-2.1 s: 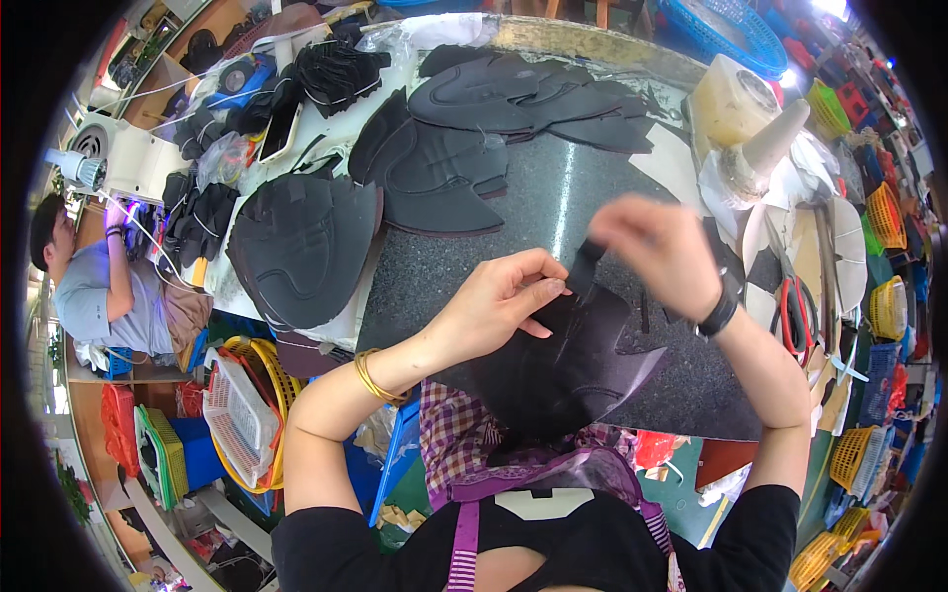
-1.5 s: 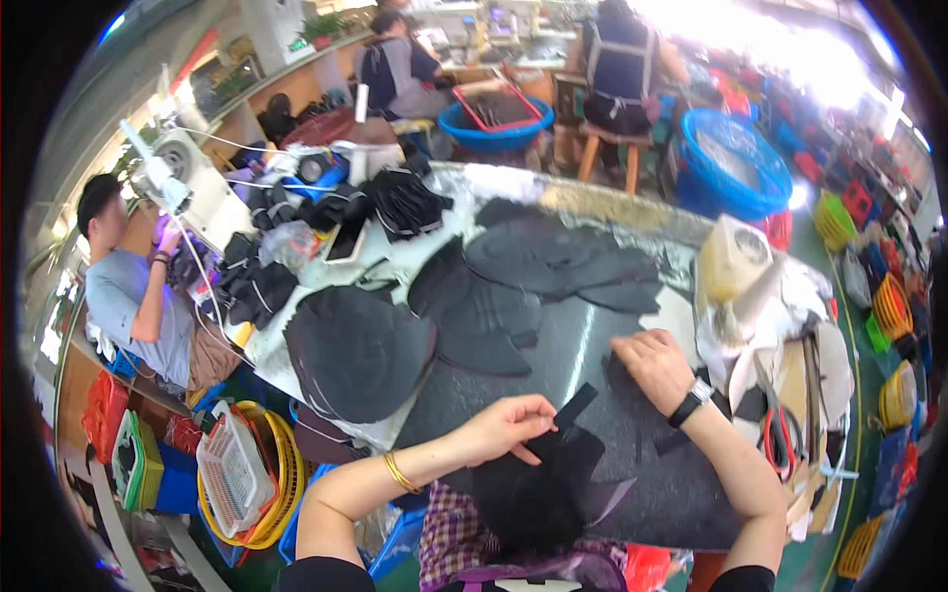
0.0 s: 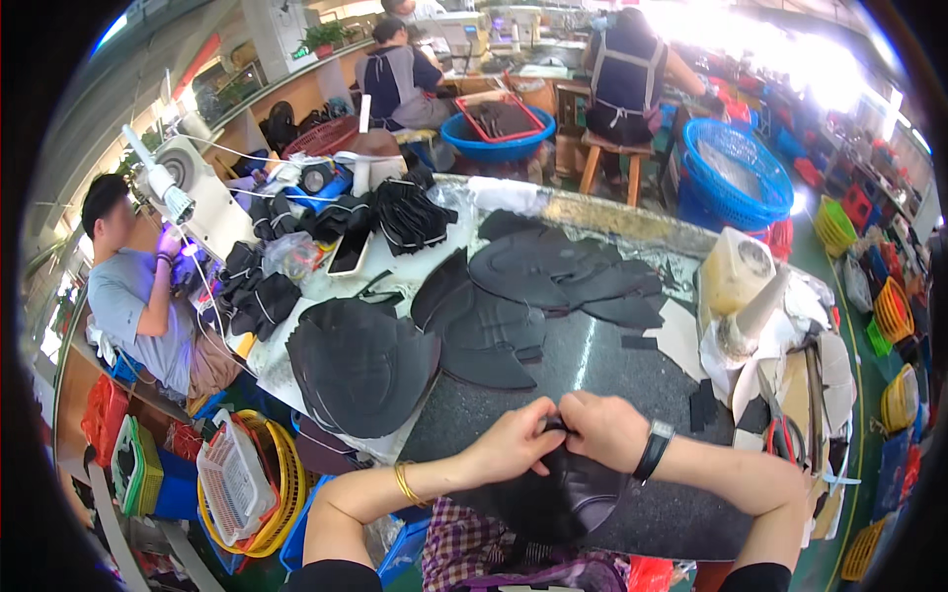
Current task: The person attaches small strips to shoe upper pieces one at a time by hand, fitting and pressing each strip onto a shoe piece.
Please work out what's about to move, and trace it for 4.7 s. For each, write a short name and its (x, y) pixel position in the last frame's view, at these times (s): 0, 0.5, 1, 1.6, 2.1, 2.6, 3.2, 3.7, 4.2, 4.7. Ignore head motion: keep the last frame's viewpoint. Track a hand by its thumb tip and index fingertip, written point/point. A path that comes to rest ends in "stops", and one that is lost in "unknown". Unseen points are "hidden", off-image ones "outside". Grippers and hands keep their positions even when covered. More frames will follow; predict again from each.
black shoe upper: (555, 491) (566, 509) (578, 509) (578, 488) (580, 489) (578, 488) (579, 491) (578, 497) (579, 497) (577, 483)
small black strip: (555, 423) hidden hidden (584, 421) (585, 427) (582, 427) (584, 430) (584, 435) (584, 436) (586, 415)
left hand: (561, 433)/(564, 421) (556, 433)/(576, 451) (574, 446)/(585, 459) (571, 449)/(577, 440) (577, 451)/(579, 452) (577, 453)/(577, 449) (576, 457)/(576, 452) (575, 462)/(576, 454) (574, 464)/(576, 454) (571, 450)/(570, 439)
right hand: (564, 432)/(570, 416) (578, 458)/(574, 448) (576, 461)/(579, 442) (594, 407)/(588, 397) (591, 419)/(592, 414) (591, 416)/(595, 412) (590, 415)/(599, 415) (588, 421)/(595, 418) (589, 422)/(596, 419) (583, 436)/(576, 399)

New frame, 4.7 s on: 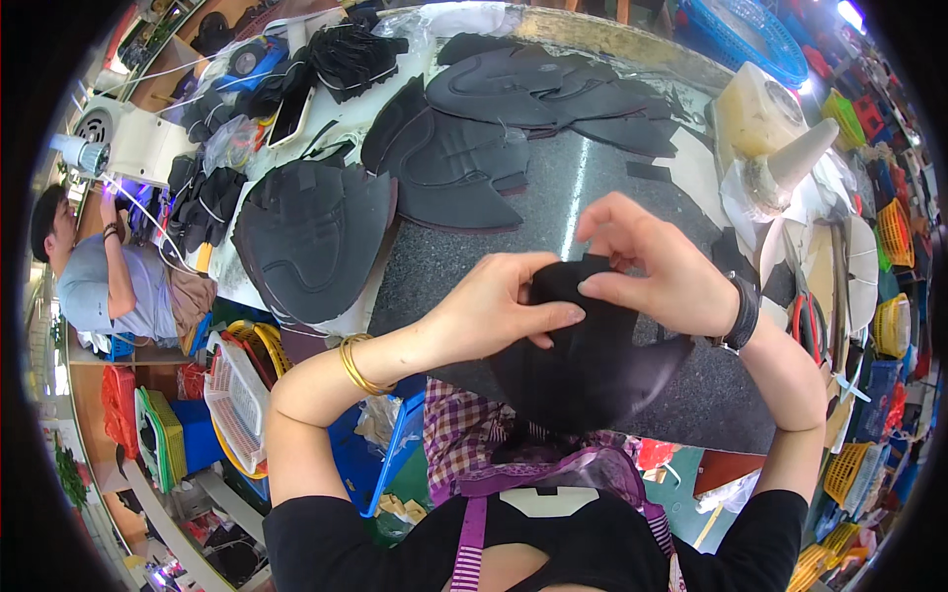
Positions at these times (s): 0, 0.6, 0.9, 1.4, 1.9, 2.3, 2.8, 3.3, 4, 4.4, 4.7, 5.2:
black shoe upper: (585, 355) (317, 228) stops
black shoe upper: (504, 87) (504, 87) (537, 101) (492, 111) (595, 169) (593, 343) (562, 361) (576, 377) (542, 377) (577, 391) (578, 382) (571, 379)
small black strip: hidden (697, 318) (697, 318) (693, 304) (696, 285) (658, 285) (596, 285) (591, 297) (590, 303) stops
left hand: (577, 316)/(574, 299) (356, 141)/(355, 113) (532, 71)/(528, 58) (511, 43)/(507, 33) (601, 95)/(588, 105) (652, 252)/(634, 254) (576, 288)/(577, 282) (577, 310)/(576, 303) (579, 306)/(579, 330) (582, 294)/(594, 314) (583, 345)/(592, 330) (583, 337)/(581, 337)
right hand: (592, 296)/(580, 247) (643, 253)/(632, 238) (678, 245)/(673, 241) (698, 320)/(704, 303) (702, 269)/(708, 260) (741, 228)/(730, 206) (624, 283)/(621, 270) (599, 314)/(602, 294) (588, 391)/(582, 348) (598, 319)/(600, 295) (606, 295)/(599, 288) (611, 298)/(618, 284)

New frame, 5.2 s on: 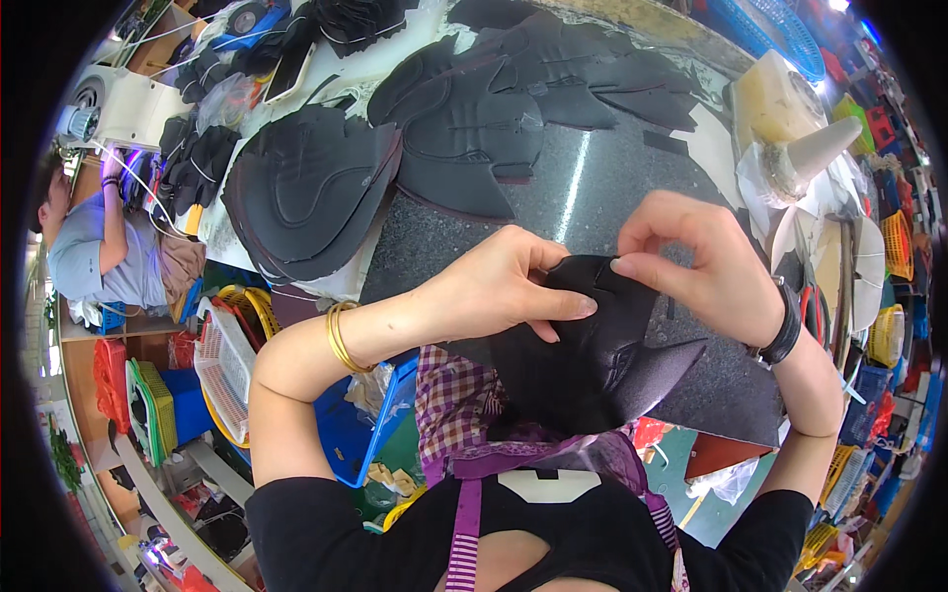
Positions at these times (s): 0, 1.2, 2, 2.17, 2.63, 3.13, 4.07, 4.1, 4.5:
black shoe upper: (592, 352) (577, 341) (322, 166) stops
black shoe upper: (462, 148) (462, 148) (477, 146) (493, 132) (592, 294) (599, 307) (593, 319) (592, 325) (614, 358)
small black strip: (665, 144) (665, 144) (665, 142) (674, 148) (643, 223) (630, 226) (616, 245) (617, 249) (620, 272)
small black strip: (609, 275) (588, 270) hidden hidden hidden hidden hidden hidden hidden
left hand: (593, 307)/(589, 307) (558, 312)/(557, 283) (491, 136)/(501, 90) (516, 135)/(522, 101) (609, 222)/(608, 213) (607, 224)/(607, 219) (604, 237)/(609, 269) (606, 240)/(609, 270) (616, 250)/(619, 284)
right hand: (626, 266)/(633, 252) (590, 286)/(585, 227) (676, 151)/(671, 145) (670, 154)/(668, 140) (659, 217)/(652, 206) (637, 240)/(641, 220) (630, 301)/(623, 264) (628, 314)/(622, 275) (623, 288)/(633, 260)

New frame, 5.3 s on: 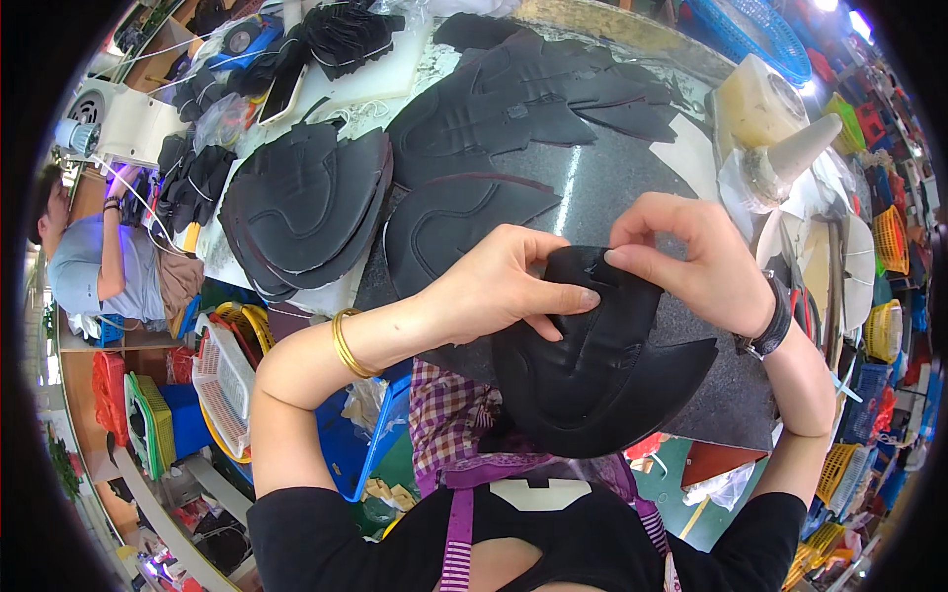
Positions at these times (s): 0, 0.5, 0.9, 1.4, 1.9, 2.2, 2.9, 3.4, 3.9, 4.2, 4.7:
black shoe upper: (595, 363) (590, 355) (590, 356) (589, 359) (585, 355) (527, 347) (301, 202) stops
black shoe upper: (456, 222) (456, 222) (456, 222) (456, 222) (456, 222) (484, 208) (561, 264) (584, 335) stops
small black strip: hidden hidden hidden hidden hidden hidden (712, 253) (700, 247) (663, 244) (657, 228) (613, 228)
left hand: (595, 297)/(599, 290) (592, 303)/(591, 297) (588, 305)/(591, 296) (591, 307)/(587, 306) (597, 316)/(592, 308) (448, 313)/(443, 258) (568, 228)/(597, 185) (577, 263)/(599, 218) (651, 250)/(646, 256) (645, 224)/(651, 226) (602, 226)/(599, 234)
right hand: (620, 258)/(622, 244) (621, 251)/(624, 247) (617, 252)/(622, 251) (615, 258)/(623, 260) (605, 194)/(583, 162) (554, 247)/(546, 221) (716, 241)/(723, 232) (711, 243)/(717, 220) (667, 251)/(663, 238) (668, 229)/(665, 222) (693, 226)/(707, 202)

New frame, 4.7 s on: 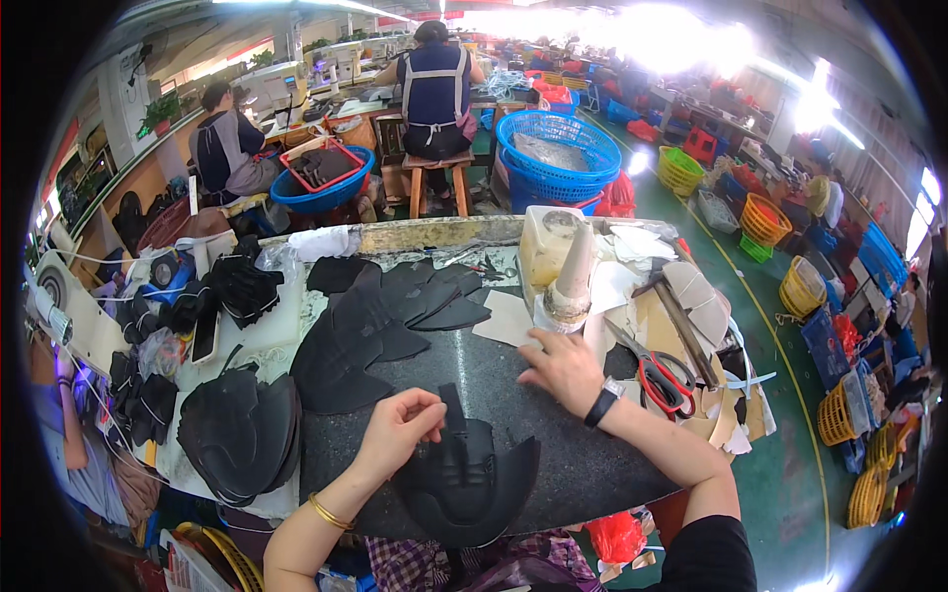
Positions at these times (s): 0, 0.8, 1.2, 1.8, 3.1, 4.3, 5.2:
black shoe upper: (465, 485) (465, 476) (457, 484) (469, 495) (477, 525) (469, 496) (480, 502)
small black strip: (450, 406) (478, 412) (466, 429) hidden hidden (454, 437) (452, 443)
left hand: (441, 407)/(444, 413) (450, 430)/(455, 427) (443, 434)/(450, 435) (448, 448)/(449, 445) (425, 462)/(452, 470) (453, 465)/(459, 457) (452, 468)/(457, 471)
right hand: (523, 372)/(526, 349) (485, 404)/(480, 407) (475, 421)/(470, 424) (464, 446)/(462, 434) (437, 491)/(428, 469) (454, 426)/(462, 423) (448, 431)/(458, 425)

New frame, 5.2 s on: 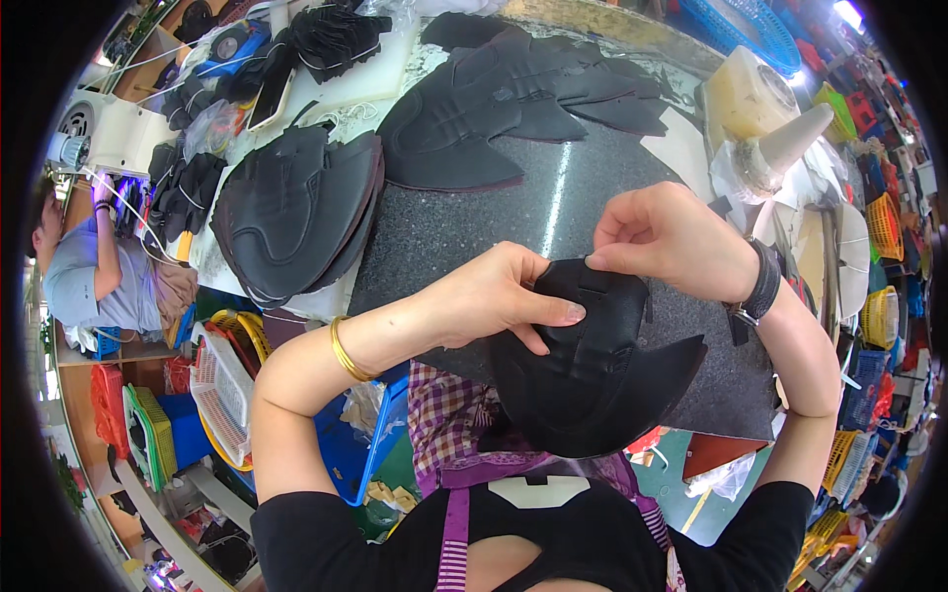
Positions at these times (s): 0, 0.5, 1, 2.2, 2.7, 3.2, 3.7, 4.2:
black shoe upper: (592, 367) (586, 362) (286, 211) (329, 160) stops
black shoe upper: (444, 136) (444, 136) (444, 136) (565, 328) (578, 353) (571, 371) (589, 400) (592, 375)
small black strip: (720, 207) (720, 207) (720, 207) (624, 253) (583, 279) (584, 302) (586, 333) (599, 283)
left hand: (584, 314)/(581, 315) (575, 315)/(573, 308) (243, 168)/(229, 127) (581, 265)/(581, 257) (587, 293)/(578, 276) (568, 266)/(582, 298) (583, 305)/(586, 337) (583, 323)/(589, 314)
right hand: (600, 261)/(609, 255) (591, 290)/(581, 226) (633, 298)/(627, 271) (624, 262)/(616, 251) (603, 288)/(597, 263) (608, 328)/(594, 296) (597, 337)/(601, 315) (634, 244)/(620, 233)

